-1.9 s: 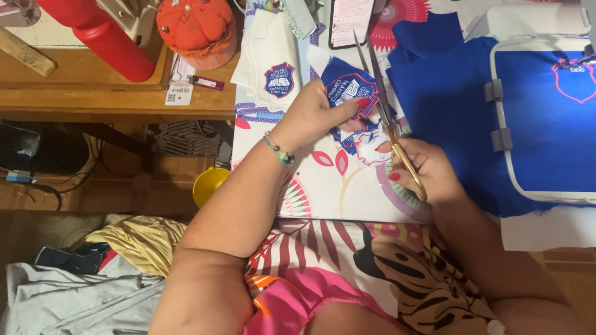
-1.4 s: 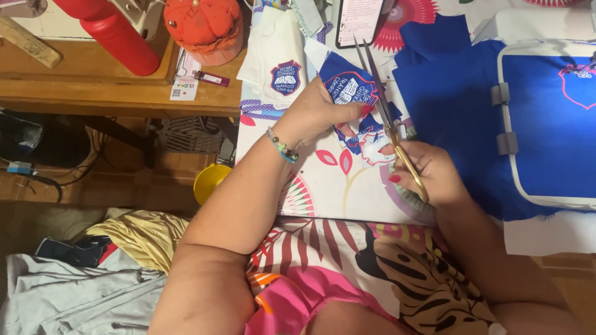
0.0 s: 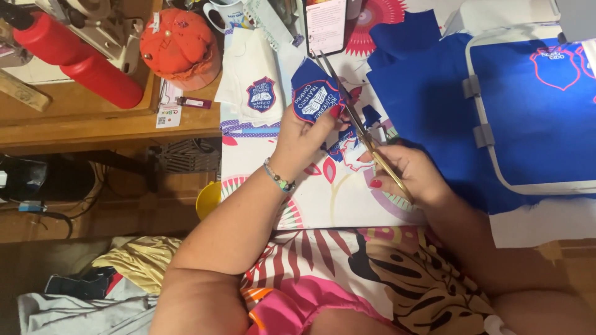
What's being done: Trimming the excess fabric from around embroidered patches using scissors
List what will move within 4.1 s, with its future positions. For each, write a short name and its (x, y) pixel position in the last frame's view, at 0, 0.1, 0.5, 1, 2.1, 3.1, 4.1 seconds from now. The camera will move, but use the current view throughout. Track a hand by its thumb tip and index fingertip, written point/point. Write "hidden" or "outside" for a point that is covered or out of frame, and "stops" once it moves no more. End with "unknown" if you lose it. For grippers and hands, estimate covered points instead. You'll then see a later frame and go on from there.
blue embroidered shield patch: (317, 99) (317, 99) (321, 97) (331, 105) (325, 113) (339, 106) (336, 113)
left hand: (337, 110)/(341, 106) (338, 109)/(343, 105) (339, 110)/(344, 111) (346, 119)/(351, 120) (340, 131)/(345, 125) (343, 115)/(341, 104) (346, 109)/(324, 95)
right hand: (370, 184)/(365, 156) (372, 183)/(366, 157) (378, 181)/(366, 164) (381, 181)/(368, 160) (374, 197)/(368, 160) (378, 181)/(367, 154) (381, 179)/(365, 159)

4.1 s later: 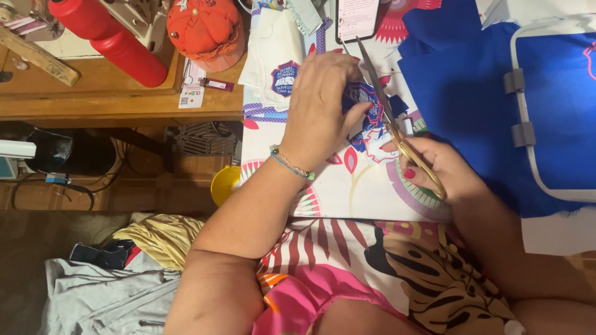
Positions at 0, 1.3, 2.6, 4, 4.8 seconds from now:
gold-handled scissors: (393, 128) (398, 131) (401, 138) (405, 131) (403, 132)
blue embroidered shield patch: (364, 100) (379, 127) (391, 124) (378, 128) (376, 136)
left hand: (375, 97)/(354, 81) (378, 111)/(376, 106) (375, 112)/(378, 107) (376, 105)/(382, 106) (374, 110)/(382, 110)
right hand: (404, 173)/(388, 151) (414, 172)/(405, 168) (405, 168)/(400, 176) (407, 179)/(398, 145) (402, 181)/(402, 171)

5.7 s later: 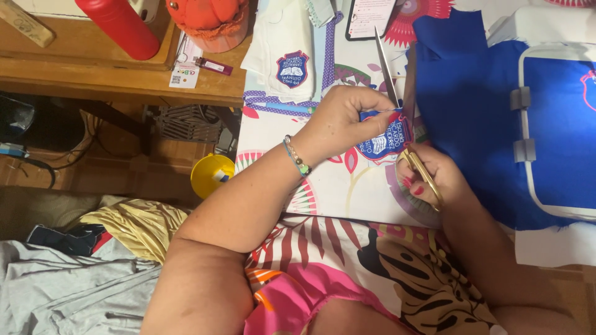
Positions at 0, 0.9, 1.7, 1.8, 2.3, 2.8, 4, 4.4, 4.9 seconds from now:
gold-handled scissors: (409, 135) (405, 134) (415, 126) (414, 129) (413, 136) (418, 135) (398, 125) stops
blue embroidered shield patch: (385, 138) (382, 137) (393, 117) (393, 117) (393, 117) (393, 117) (366, 104) stops
left hand: (391, 113)/(399, 112) (385, 117)/(397, 115) (403, 151)/(401, 119) (362, 191)/(359, 162) (349, 263)/(343, 238) (413, 153)/(395, 164) (378, 102)/(372, 98) (379, 104)/(374, 98) (383, 105)/(379, 100)
right hand: (409, 193)/(399, 165) (411, 184)/(411, 178) (410, 170)/(416, 172) (410, 174)/(400, 146) (409, 174)/(402, 157) (423, 180)/(413, 178) (397, 172)/(389, 145) stops

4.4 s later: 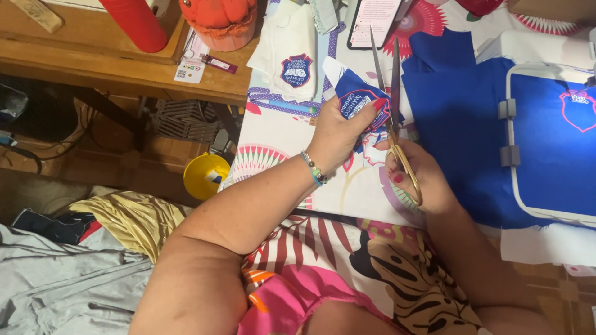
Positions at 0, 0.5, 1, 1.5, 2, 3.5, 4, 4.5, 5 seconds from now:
gold-handled scissors: (391, 130) (394, 133) (392, 131) (392, 134) (392, 134) (437, 119) (417, 121) (393, 130) (394, 130)
blue embroidered shield patch: (362, 106) (364, 108) (363, 105) (363, 105) (363, 105) (390, 133) (379, 81) (378, 86) (378, 88)
left hand: (375, 106)/(370, 101) (378, 108)/(375, 104) (378, 105)/(374, 100) (373, 105)/(370, 100) (374, 104)/(372, 99) (393, 150)/(393, 141) (377, 101)/(380, 80) (382, 103)/(380, 101) (382, 105)/(382, 101)
right hand: (389, 173)/(382, 147) (392, 171)/(385, 150) (386, 175)/(383, 156) (389, 173)/(383, 153) (389, 175)/(384, 153) (402, 148)/(416, 129) (408, 162)/(396, 138) (387, 172)/(382, 149) (391, 173)/(383, 150)

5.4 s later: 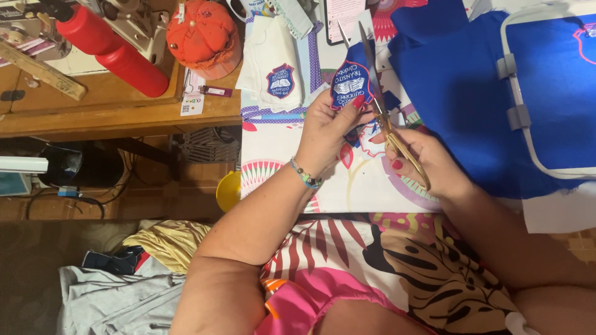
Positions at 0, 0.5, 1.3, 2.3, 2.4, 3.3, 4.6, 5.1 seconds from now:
blue embroidered shield patch: (351, 86) (346, 83) (349, 87) (350, 90) (350, 91) (348, 96) (343, 102) (353, 112)
left hand: (361, 100)/(359, 96) (357, 101)/(356, 92) (361, 104)/(361, 94) (361, 105)/(362, 94) (361, 107)/(362, 94) (353, 95)/(353, 82) (344, 91)/(350, 87) (357, 102)/(365, 96)
right hand: (388, 163)/(378, 142) (389, 166)/(384, 142) (387, 170)/(381, 143) (386, 168)/(381, 151) (387, 169)/(384, 155) (383, 162)/(381, 153) (380, 169)/(376, 147) (384, 166)/(383, 151)

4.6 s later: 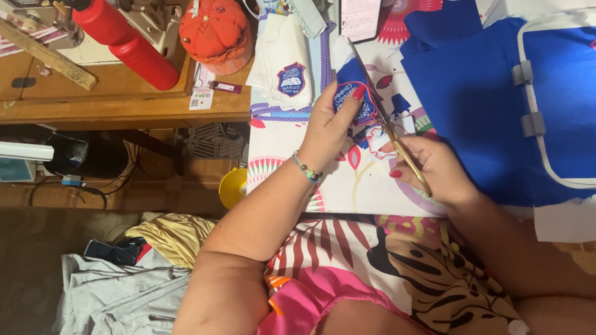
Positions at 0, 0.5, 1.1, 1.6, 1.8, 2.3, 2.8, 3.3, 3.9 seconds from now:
blue embroidered shield patch: (355, 102) (364, 112) (354, 111) (347, 114) (351, 112) (359, 112) (362, 112) (354, 113) (349, 112)
left hand: (356, 91)/(362, 87) (369, 102)/(377, 97) (362, 104)/(368, 100) (362, 107)/(368, 105) (357, 98)/(359, 94) (368, 105)/(369, 100) (367, 104)/(369, 99) (363, 105)/(366, 100) (358, 103)/(363, 100)

